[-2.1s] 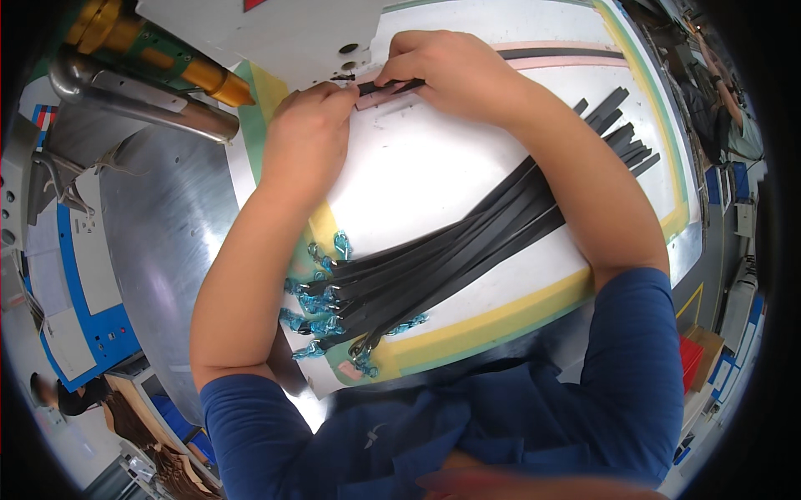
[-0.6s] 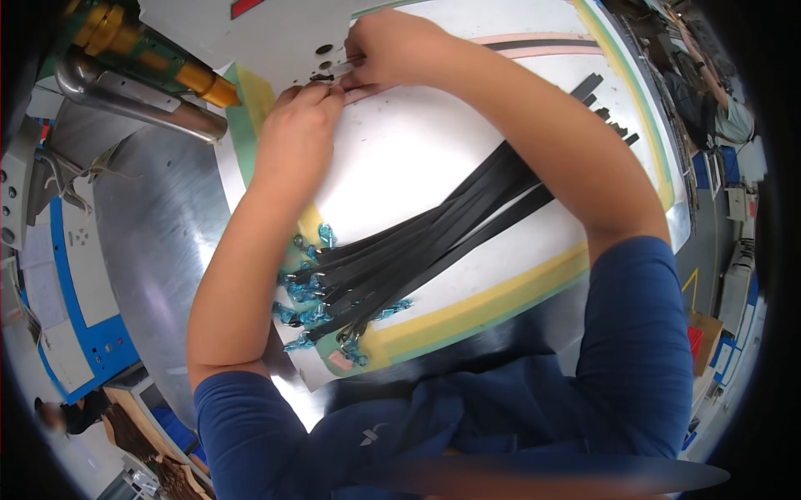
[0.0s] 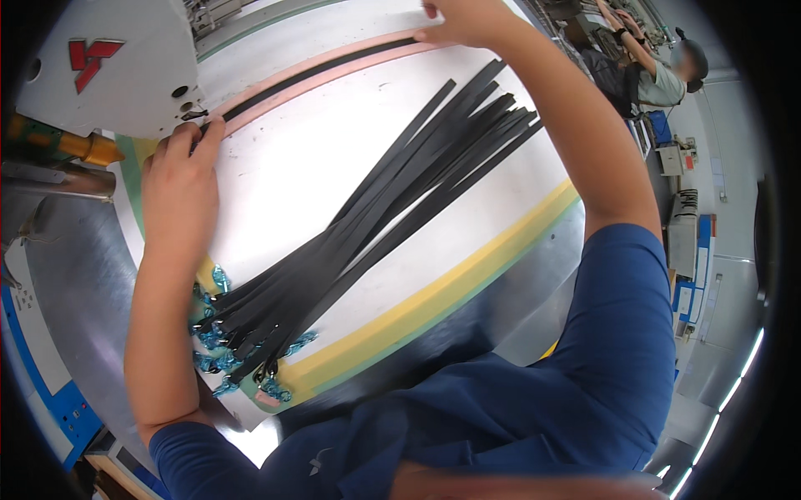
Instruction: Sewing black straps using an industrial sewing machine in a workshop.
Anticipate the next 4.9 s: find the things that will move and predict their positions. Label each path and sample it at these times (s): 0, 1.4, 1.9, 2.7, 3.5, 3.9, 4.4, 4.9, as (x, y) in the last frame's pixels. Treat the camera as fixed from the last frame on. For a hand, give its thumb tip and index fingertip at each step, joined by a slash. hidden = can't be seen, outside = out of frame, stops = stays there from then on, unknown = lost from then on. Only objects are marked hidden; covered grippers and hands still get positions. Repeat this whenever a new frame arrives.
black strap with blue clasp: (313, 72) (354, 55) (347, 57) (350, 56) (347, 56) (349, 56) (358, 53) (378, 49)
small thread snips: hidden (277, 117) (265, 128) (265, 125) (273, 127) (270, 129) (267, 131) hidden
left hand: (192, 160)/(212, 122) (224, 172)/(206, 125) (227, 174)/(208, 129) (230, 174)/(207, 129) (235, 172)/(208, 127) (239, 169)/(211, 125) (245, 161)/(218, 124) (245, 162)/(225, 124)
right hand: (419, 40)/(436, 17) (276, 115)/(252, 105) (275, 115)/(263, 115) (275, 123)/(252, 108) (277, 122)/(260, 111) (277, 119)/(265, 113) (273, 119)/(268, 116) (350, 80)/(322, 77)

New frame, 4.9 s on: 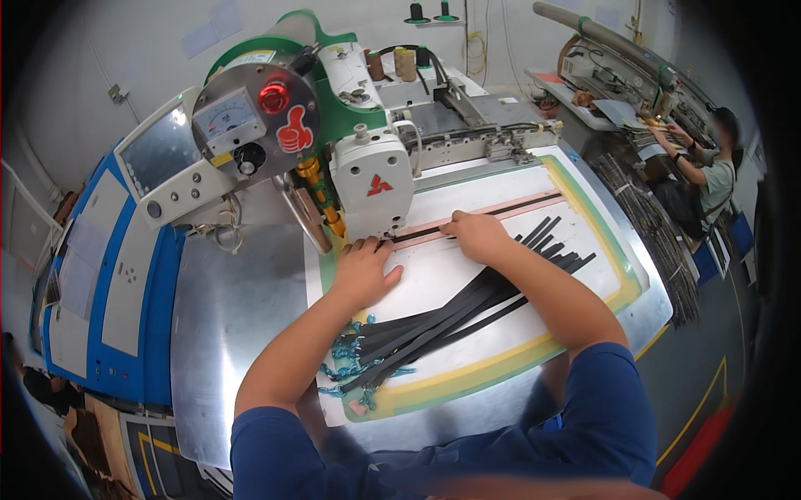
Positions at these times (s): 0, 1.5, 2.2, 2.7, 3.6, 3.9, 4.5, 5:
black strap with blue clasp: (481, 216) (418, 235) (387, 242) (346, 255) (327, 262) (322, 263) (309, 266) (310, 264)
left hand: (398, 270)/(390, 245) (417, 280)/(390, 245) (409, 278)/(392, 245) (408, 280)/(390, 246) (399, 283)/(378, 247) (399, 283)/(377, 243) (400, 282)/(378, 246) (378, 285)/(352, 253)
right hand: (464, 235)/(449, 231) (457, 241)/(439, 234) (484, 232)/(463, 225) (460, 241)/(442, 232) (447, 248)/(436, 242) (438, 253)/(429, 249) stops

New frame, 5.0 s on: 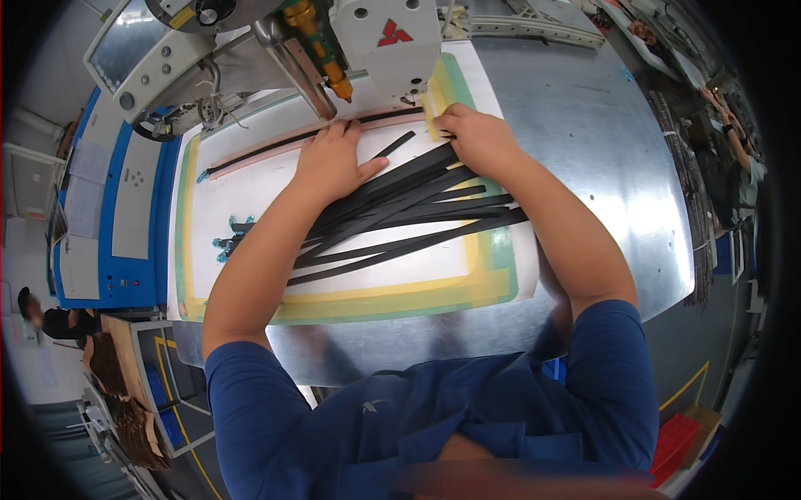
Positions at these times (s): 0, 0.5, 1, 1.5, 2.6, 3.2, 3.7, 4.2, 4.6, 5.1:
black strap with blue clasp: (305, 135) (345, 124) (347, 124) (347, 123) (454, 102) (516, 97) (518, 97) (503, 97) stops
small thread snips: (448, 135) (502, 122) (484, 119) (466, 116) hidden (480, 112) (477, 117) (457, 129) stops
left hand: (383, 161)/(356, 123) (278, 182)/(263, 151) (268, 180)/(263, 155) (269, 173)/(253, 154) (372, 165)/(360, 127) (434, 152)/(417, 107) (388, 135)/(381, 103) (416, 150)/(400, 108) stops
right hand: (457, 138)/(438, 124) (498, 133)/(485, 114) (476, 112)/(464, 99) (468, 120)/(460, 104) (481, 160)/(478, 133) (481, 115)/(468, 101) (477, 117)/(466, 100) (464, 128)/(440, 109) stops

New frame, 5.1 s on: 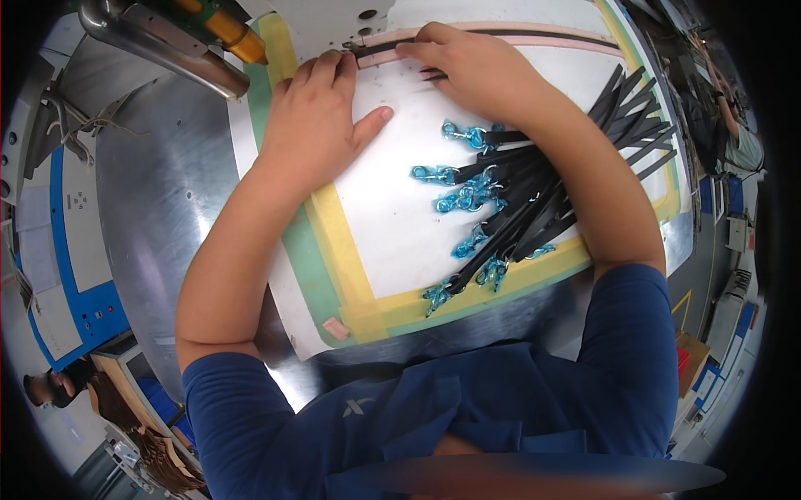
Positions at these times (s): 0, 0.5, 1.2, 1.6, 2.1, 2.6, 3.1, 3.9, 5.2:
black strap with blue clasp: (491, 32) (491, 32) (498, 31) (530, 33) (447, 36) (455, 35) (459, 32) (453, 33) (433, 36)
small thread snips: (433, 75) (433, 74) (432, 69) (462, 57) hidden hidden hidden hidden hidden
left hand: (380, 111)/(345, 56) (380, 110)/(344, 56) (388, 101)/(349, 56) (385, 103)/(357, 58) (389, 94)/(366, 55) (409, 90)/(371, 53) (432, 81)/(397, 47) (474, 69)/(437, 40) (527, 73)/(499, 37)
right hand: (435, 73)/(407, 52) (432, 72)/(405, 51) (438, 69)/(406, 49) (468, 60)/(437, 43) (479, 54)/(448, 42) (493, 54)/(465, 39) (510, 49)/(484, 37) (571, 47)/(543, 37) (577, 56)/(557, 48)

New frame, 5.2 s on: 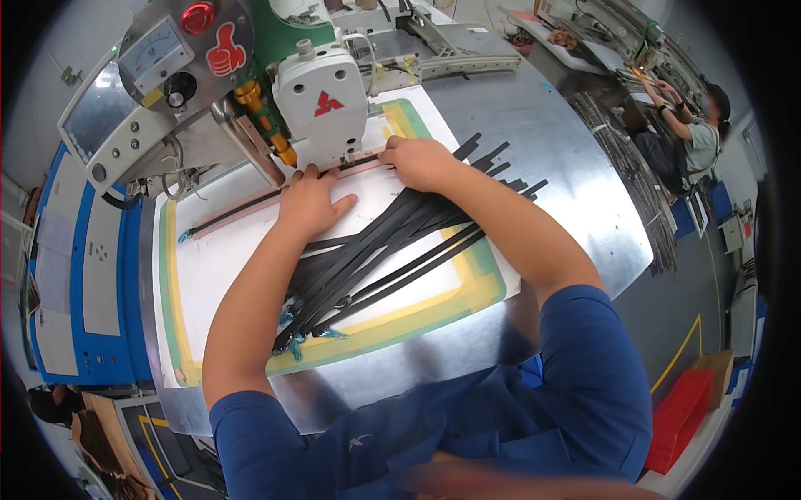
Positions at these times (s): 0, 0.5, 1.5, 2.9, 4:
black strap with blue clasp: (278, 192) (269, 194) (266, 195) (271, 299) (366, 239)
left hand: (350, 199)/(333, 175) (356, 198)/(340, 170) (185, 224)/(174, 230) (188, 391)/(192, 410) (246, 296)/(243, 302)
right hand: (402, 165)/(389, 163) (400, 171)/(382, 165) (394, 181)/(376, 170) (358, 183)/(347, 175) (468, 202)/(462, 187)

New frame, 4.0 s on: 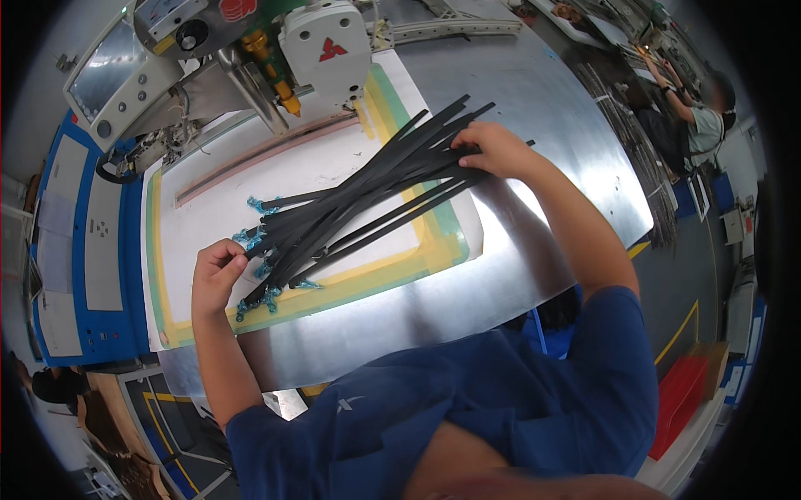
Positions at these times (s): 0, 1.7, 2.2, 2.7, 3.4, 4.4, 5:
black strap with blue clasp: (363, 197) hidden (645, 299) hidden hidden hidden hidden
bundle of black straps with blue clasps: (370, 190) (370, 190) (492, 174) (434, 204) (412, 216) stops
black strap with blue clasp: hidden hidden hidden hidden hidden (390, 157) (438, 130)
left hand: (245, 256)/(242, 262) (353, 204)/(348, 178) (484, 195)/(479, 156) (392, 238)/(397, 194) (348, 257)/(338, 247) (351, 181)/(357, 193) (339, 158)/(330, 161)

